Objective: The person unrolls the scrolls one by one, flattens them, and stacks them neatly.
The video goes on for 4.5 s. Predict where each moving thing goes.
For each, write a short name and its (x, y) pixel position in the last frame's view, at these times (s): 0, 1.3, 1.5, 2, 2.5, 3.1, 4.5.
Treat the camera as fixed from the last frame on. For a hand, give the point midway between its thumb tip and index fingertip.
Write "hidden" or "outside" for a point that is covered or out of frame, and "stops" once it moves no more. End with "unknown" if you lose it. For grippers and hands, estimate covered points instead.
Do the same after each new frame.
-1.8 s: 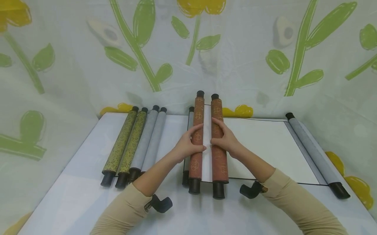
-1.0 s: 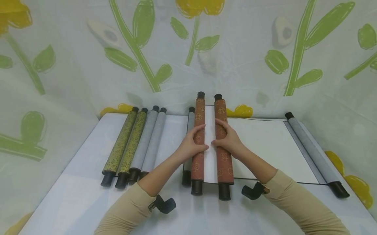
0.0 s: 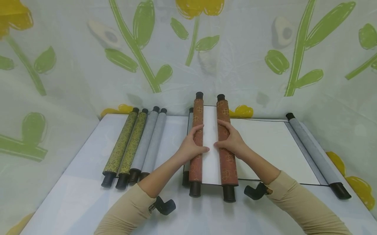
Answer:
left hand: (205, 136) (201, 137) (199, 137) (198, 137) (202, 138) (197, 138) (194, 138)
right hand: (215, 132) (218, 132) (218, 133) (223, 132) (222, 133) (226, 133) (231, 133)

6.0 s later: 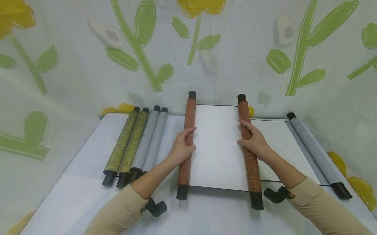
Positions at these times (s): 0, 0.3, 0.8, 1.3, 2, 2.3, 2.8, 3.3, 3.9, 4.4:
left hand: (194, 137) (197, 138) (194, 137) (191, 136) (193, 137) (189, 136) (193, 137) (187, 137) (189, 137) (185, 138)
right hand: (239, 131) (238, 131) (240, 132) (243, 131) (242, 131) (245, 131) (243, 132) (246, 131) stops

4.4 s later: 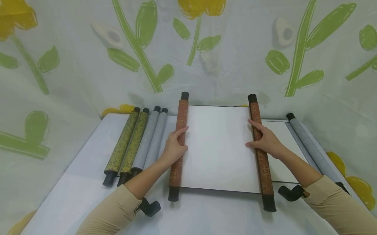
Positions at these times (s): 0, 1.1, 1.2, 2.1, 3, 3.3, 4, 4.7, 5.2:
right hand: (247, 132) (251, 132) (252, 133) (254, 133) (261, 131) (261, 130) (263, 132) stops

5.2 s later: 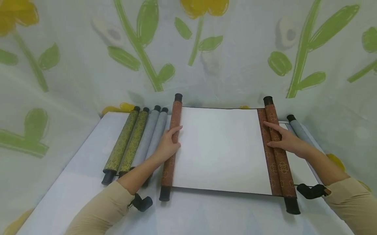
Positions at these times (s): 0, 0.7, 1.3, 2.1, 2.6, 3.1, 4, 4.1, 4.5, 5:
red-brown patterned scroll: (223, 149) (226, 150) (227, 151) (227, 151) (228, 152) stops
left hand: (178, 135) (181, 136) (177, 135) (176, 135) (178, 137) (174, 134) (175, 138) (175, 137) (170, 135) (174, 137)
right hand: (265, 132) (271, 134) (275, 136) (276, 135) (279, 137) (281, 137) unknown

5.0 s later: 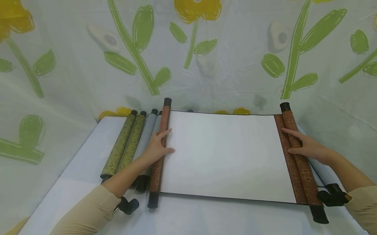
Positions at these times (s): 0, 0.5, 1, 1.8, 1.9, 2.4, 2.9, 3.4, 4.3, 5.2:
red-brown patterned scroll: (227, 155) (227, 154) (227, 153) (233, 148) (234, 147) (237, 146) (235, 149) stops
left hand: (171, 139) (166, 136) (166, 135) (170, 134) (172, 133) (179, 131) (178, 132) (179, 134) (177, 137) (162, 131)
right hand: (285, 139) (286, 138) (289, 136) (296, 129) (296, 128) (298, 129) (291, 132) (288, 137) (283, 139) (262, 134)

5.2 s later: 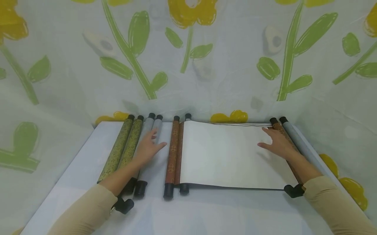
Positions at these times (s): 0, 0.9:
left hand: (159, 135) (145, 137)
right hand: (260, 136) (240, 132)

